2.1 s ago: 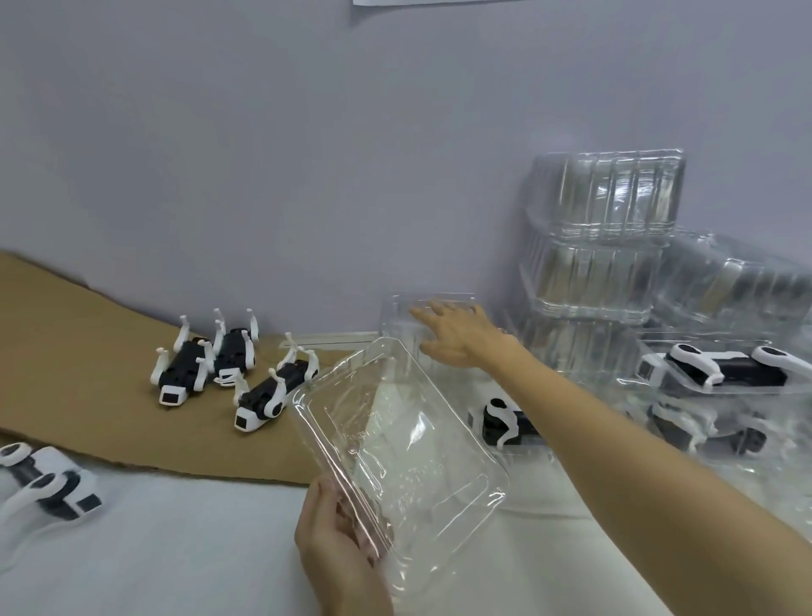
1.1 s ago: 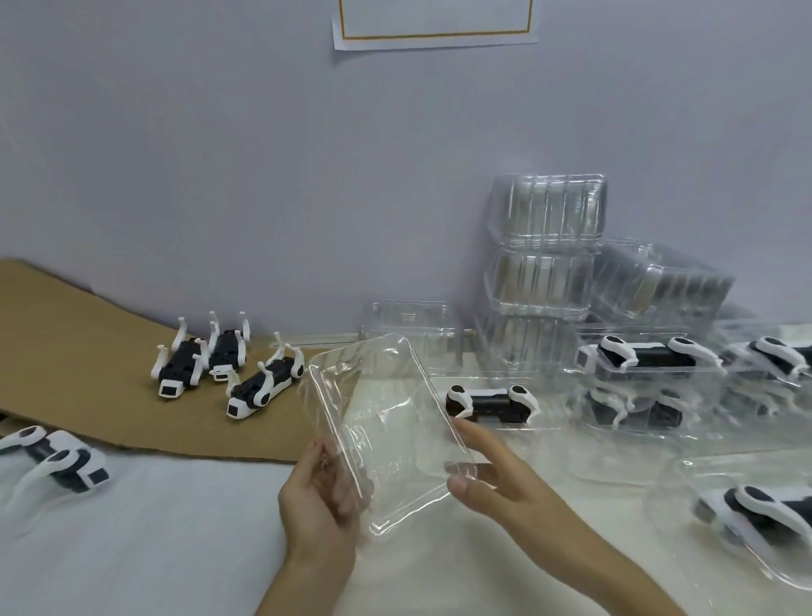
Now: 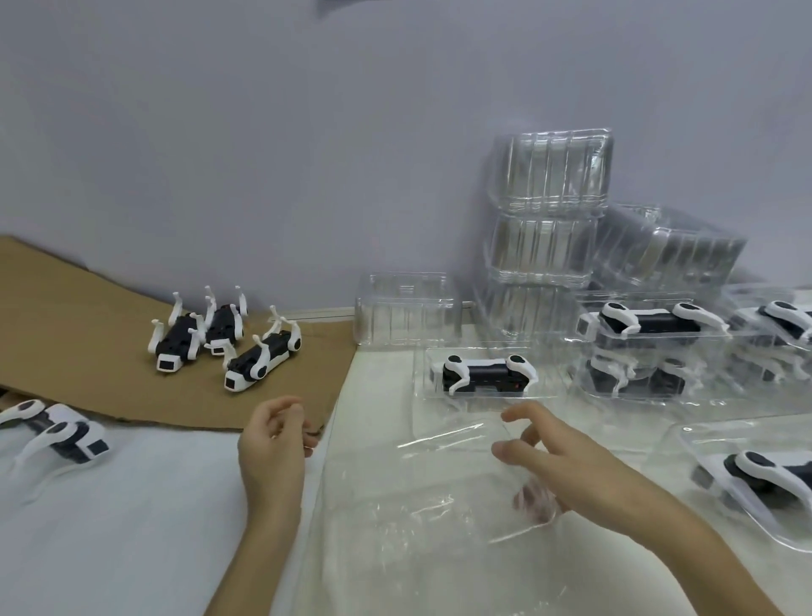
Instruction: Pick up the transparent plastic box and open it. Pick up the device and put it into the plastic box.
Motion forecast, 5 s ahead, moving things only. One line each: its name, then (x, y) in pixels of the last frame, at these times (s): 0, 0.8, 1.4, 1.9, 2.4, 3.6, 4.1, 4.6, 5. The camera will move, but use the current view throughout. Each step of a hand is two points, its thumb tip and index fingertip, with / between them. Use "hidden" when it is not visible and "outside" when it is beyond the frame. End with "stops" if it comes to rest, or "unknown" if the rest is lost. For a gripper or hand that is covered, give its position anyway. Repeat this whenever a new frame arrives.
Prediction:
clear plastic tray: (438, 508) (448, 491) (448, 491) (448, 491) (450, 496) (456, 500) (458, 502) (468, 499) (460, 442)
black and white robot dog: (261, 357) (290, 352) (437, 347) (484, 382) (499, 371) (456, 456) (457, 469) (465, 471) (452, 424)
left hand: (293, 409)/(300, 400) (302, 359)/(299, 344) (413, 335)/(417, 306) (397, 359)/(430, 353) (390, 440)/(400, 414) (389, 421)/(402, 414) (403, 453)/(407, 422) (408, 427)/(402, 459) (394, 412)/(387, 372)
right hand: (491, 442)/(494, 421) (520, 407)/(520, 415) (517, 407)/(529, 344) (500, 414)/(512, 348) (519, 387)/(521, 359) (471, 443)/(466, 440) (480, 440)/(471, 443) (527, 407)/(557, 482) (511, 424)/(520, 419)

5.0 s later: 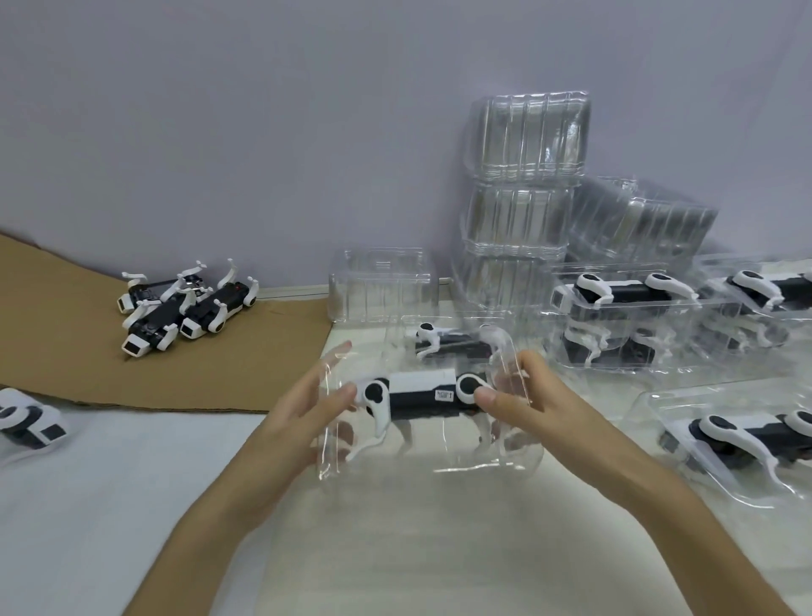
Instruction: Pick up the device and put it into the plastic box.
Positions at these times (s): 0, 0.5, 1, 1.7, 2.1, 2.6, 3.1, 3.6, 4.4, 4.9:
clear plastic tray: (428, 413) (422, 395) (437, 404) (425, 423) (419, 420) (425, 438) (460, 427) (466, 413) (452, 425) (452, 462)
black and white robot dog: (422, 396) (422, 370) (435, 381) (425, 395) (419, 394) (425, 416) (455, 404) (468, 393) (445, 414) (452, 440)
left hand: (363, 386)/(357, 346) (390, 445)/(338, 316) (404, 448)/(349, 329) (378, 414)/(352, 341) (355, 385)/(353, 354) (340, 382)/(354, 372) (341, 376)/(360, 368) (339, 383)/(357, 326) (340, 393)/(351, 353) (345, 378)/(356, 381)
right hand: (481, 393)/(492, 390) (476, 386)/(508, 322) (484, 377)/(503, 341) (471, 403)/(480, 346) (474, 390)/(487, 353) (473, 403)/(488, 371) (509, 370)/(496, 377) (518, 365)/(493, 371) (518, 369)/(503, 395) (519, 363)/(520, 374)

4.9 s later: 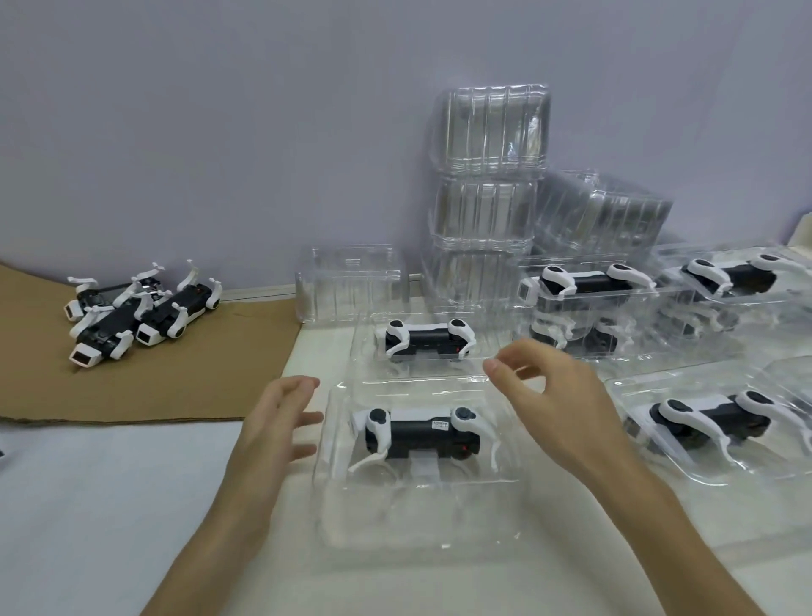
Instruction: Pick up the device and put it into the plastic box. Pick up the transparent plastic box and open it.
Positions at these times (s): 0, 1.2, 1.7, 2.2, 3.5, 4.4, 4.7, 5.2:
clear plastic tray: (422, 460) (582, 445) (621, 425) (642, 420) (502, 486) (565, 476) (637, 448) (626, 437)
black and white robot dog: (422, 437) (582, 441) (626, 422) (655, 417) hidden (563, 482) (633, 428) (627, 430)
left hand: (310, 379)/(323, 382) (363, 415)/(391, 422) (364, 423)/(393, 423) (375, 427)/(400, 431) (365, 433)/(373, 430) (493, 549)/(526, 466) (466, 498)/(475, 403) (440, 475)/(457, 450)
right hand: (487, 356)/(488, 368) (451, 478)/(417, 454) (507, 444)/(480, 436) (542, 449)/(522, 446) (345, 295)/(347, 264) (506, 541)/(459, 443) (631, 430)/(574, 428) (433, 346)/(430, 312)

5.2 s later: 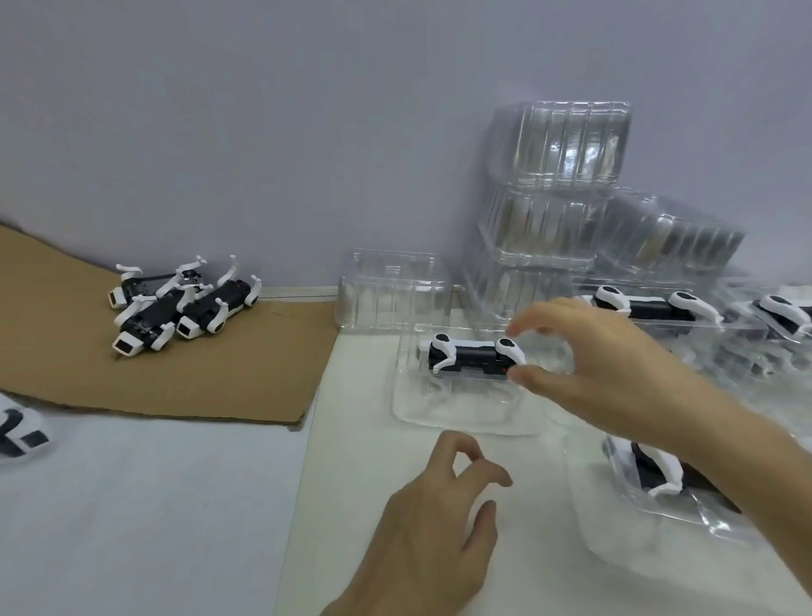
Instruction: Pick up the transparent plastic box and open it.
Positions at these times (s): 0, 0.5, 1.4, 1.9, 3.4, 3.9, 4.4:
clear plastic tray: (395, 291) (389, 295) (404, 326) (419, 348) hidden hidden (359, 395)
left hand: (501, 507)/(518, 482) (407, 450)/(427, 453) (421, 416)/(432, 401) (406, 392)/(432, 378) unknown
right hand: (503, 370)/(497, 333) (406, 312)/(407, 301) (433, 404)/(440, 387) (451, 396)/(444, 365) unknown

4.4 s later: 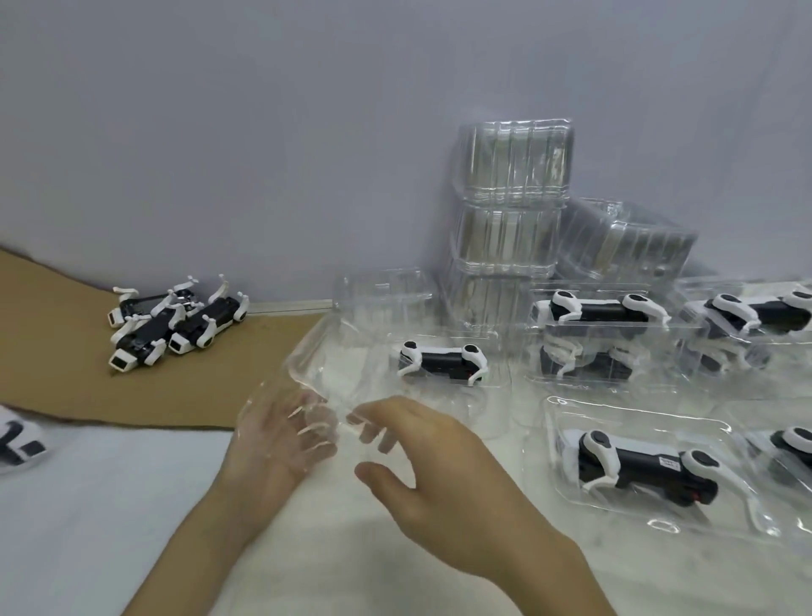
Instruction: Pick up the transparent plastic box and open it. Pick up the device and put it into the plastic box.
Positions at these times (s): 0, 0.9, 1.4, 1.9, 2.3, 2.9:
clear plastic tray: (317, 400) (371, 466) stops
black and white robot dog: (208, 321) (208, 321) (219, 322) (278, 333) (306, 326) (385, 378)
left hand: (291, 376)/(330, 389) (305, 404)/(317, 412) (254, 347)/(242, 333) (270, 325)/(283, 318) (295, 308)/(289, 270) (329, 374)/(356, 335)
right hand: (354, 466)/(342, 422) (362, 451)/(356, 460) (359, 447)/(358, 462) (363, 445)/(361, 456) (388, 417)/(379, 419) (424, 404)/(440, 301)

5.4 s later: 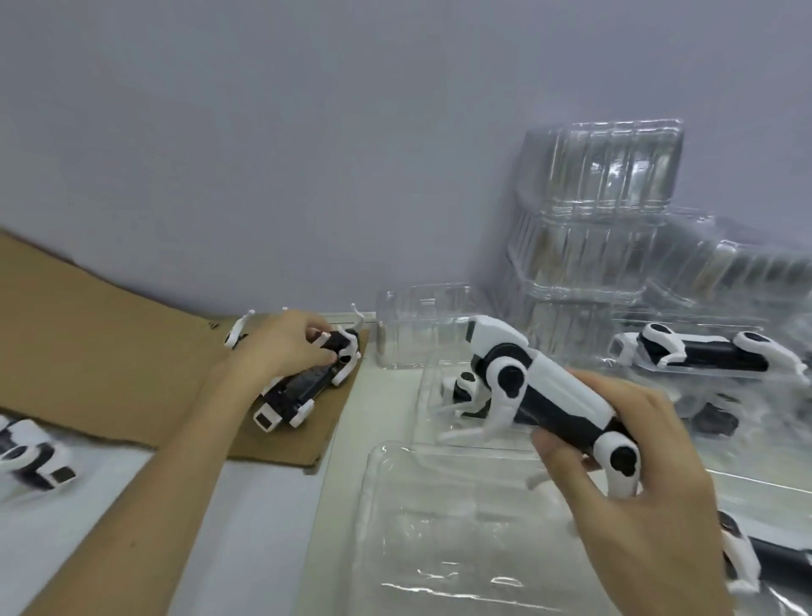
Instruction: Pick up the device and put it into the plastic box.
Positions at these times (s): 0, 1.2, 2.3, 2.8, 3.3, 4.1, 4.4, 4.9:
clear plastic tray: (469, 533) (469, 533) (481, 585) (492, 584) (486, 568) (487, 569) (463, 544) (459, 549)
black and white robot dog: hidden (577, 384) (533, 429) (494, 476) (491, 505) (479, 512) (463, 503) (453, 497)

